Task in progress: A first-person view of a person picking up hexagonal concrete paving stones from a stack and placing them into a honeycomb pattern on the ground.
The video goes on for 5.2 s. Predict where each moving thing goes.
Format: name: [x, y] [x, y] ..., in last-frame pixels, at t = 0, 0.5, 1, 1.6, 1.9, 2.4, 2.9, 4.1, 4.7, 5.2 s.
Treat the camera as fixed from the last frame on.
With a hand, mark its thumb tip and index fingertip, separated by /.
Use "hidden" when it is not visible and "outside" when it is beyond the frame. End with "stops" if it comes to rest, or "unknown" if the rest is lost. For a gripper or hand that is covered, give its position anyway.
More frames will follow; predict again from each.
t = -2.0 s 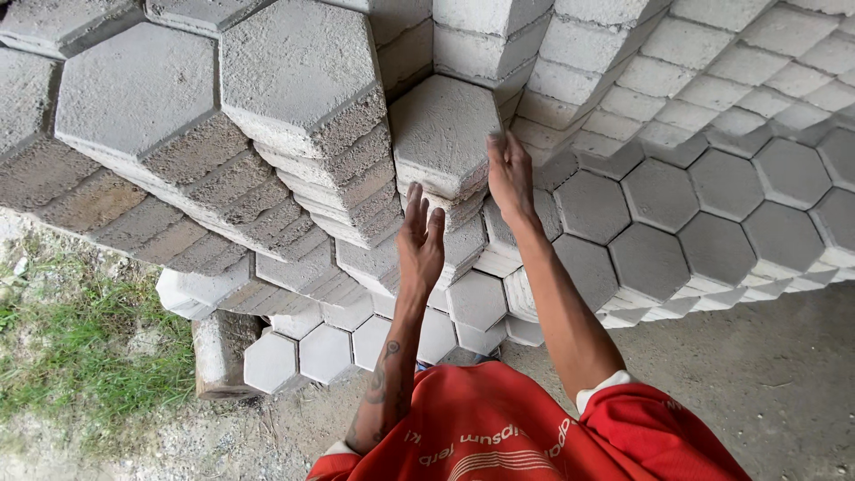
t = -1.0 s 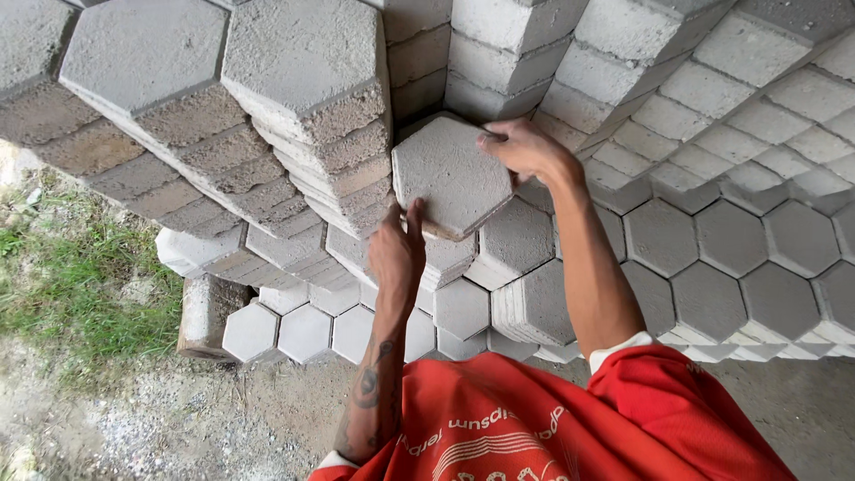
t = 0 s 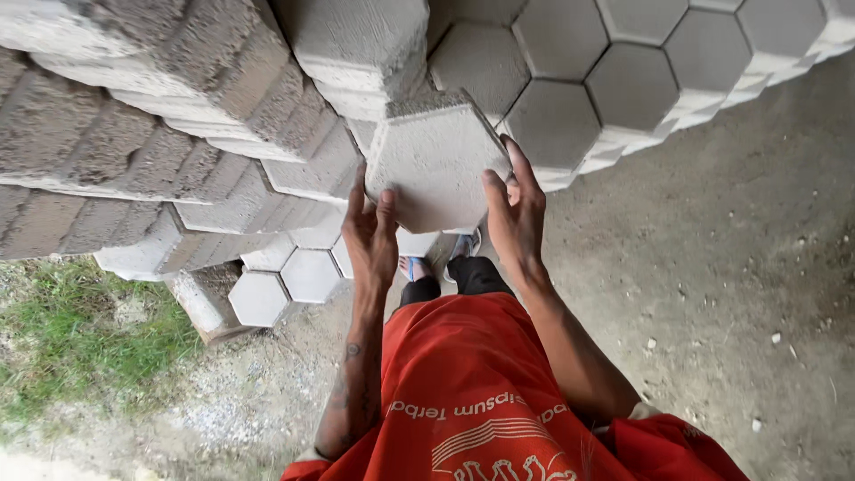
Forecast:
grey hexagonal concrete paver: [438, 166] [456, 222] [453, 189] [453, 183] stops
grey hexagonal concrete paver: [361, 21] [361, 21] [361, 21] [361, 21] [361, 21] [361, 21] [361, 21] [373, 75] [444, 190] [465, 195]
left hand: [386, 189]/[361, 164] [433, 212]/[420, 205] [435, 182]/[423, 173] [428, 189]/[433, 192] [429, 184]/[429, 187] [403, 244]/[401, 247] [372, 163]/[375, 152] [342, 117]/[344, 127] [407, 202]/[388, 185] [444, 187]/[431, 181]
right hand: [490, 172]/[505, 134] [481, 213]/[489, 208] [480, 183]/[488, 178] [482, 190]/[479, 190] [483, 191]/[480, 191] [482, 234]/[484, 238] [447, 109]/[441, 104] [408, 7]/outside [480, 190]/[492, 167] [492, 185]/[501, 184]

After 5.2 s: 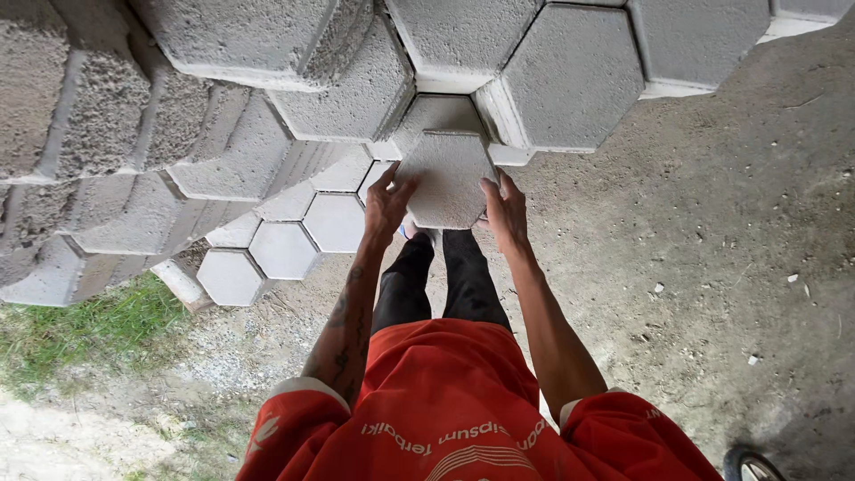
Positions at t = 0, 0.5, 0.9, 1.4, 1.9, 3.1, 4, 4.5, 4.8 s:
grey hexagonal concrete paver: [448, 180] [442, 155] [442, 139] [443, 145] [428, 186] [428, 186] [428, 186] [428, 186] hidden
grey hexagonal concrete paver: [247, 20] [247, 20] [247, 20] [247, 20] [247, 20] [266, 48] [448, 206] [450, 175] [452, 166]
left hand: [416, 176]/[401, 162] [410, 180]/[410, 187] [403, 159]/[406, 170] [404, 161]/[399, 161] [321, 184]/[334, 175] [199, 151]/[221, 130] [417, 211]/[393, 191] [412, 186]/[388, 172] [407, 195]/[414, 197]
right hand: [482, 176]/[495, 165] [472, 174]/[477, 170] [481, 160]/[476, 160] [484, 169]/[489, 169] [415, 98]/[405, 96] outside [489, 205]/[506, 191] [498, 189]/[511, 184] [491, 186]/[487, 184]

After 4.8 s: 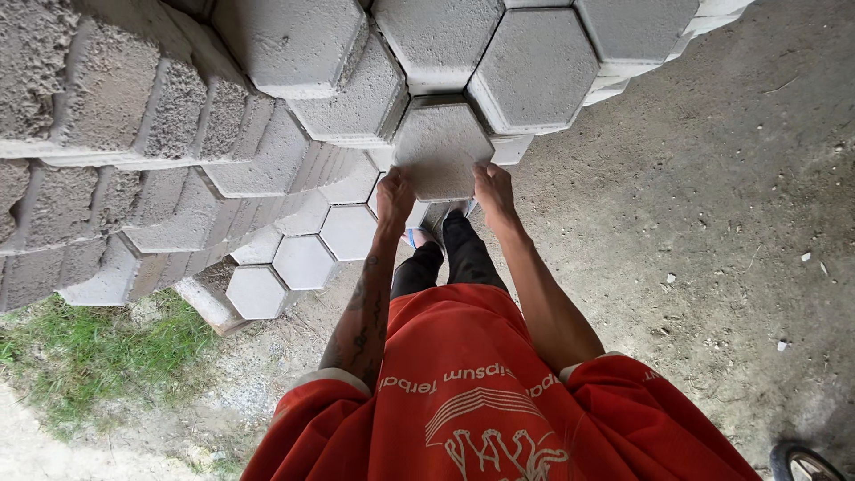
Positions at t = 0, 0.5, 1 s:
grey hexagonal concrete paver: [442, 151] [438, 132] [422, 135]
left hand: [406, 177]/[412, 181] [399, 153]/[396, 149] [348, 129]/[362, 135]
right hand: [478, 164]/[475, 165] [481, 150]/[471, 162] [374, 18]/[379, 13]

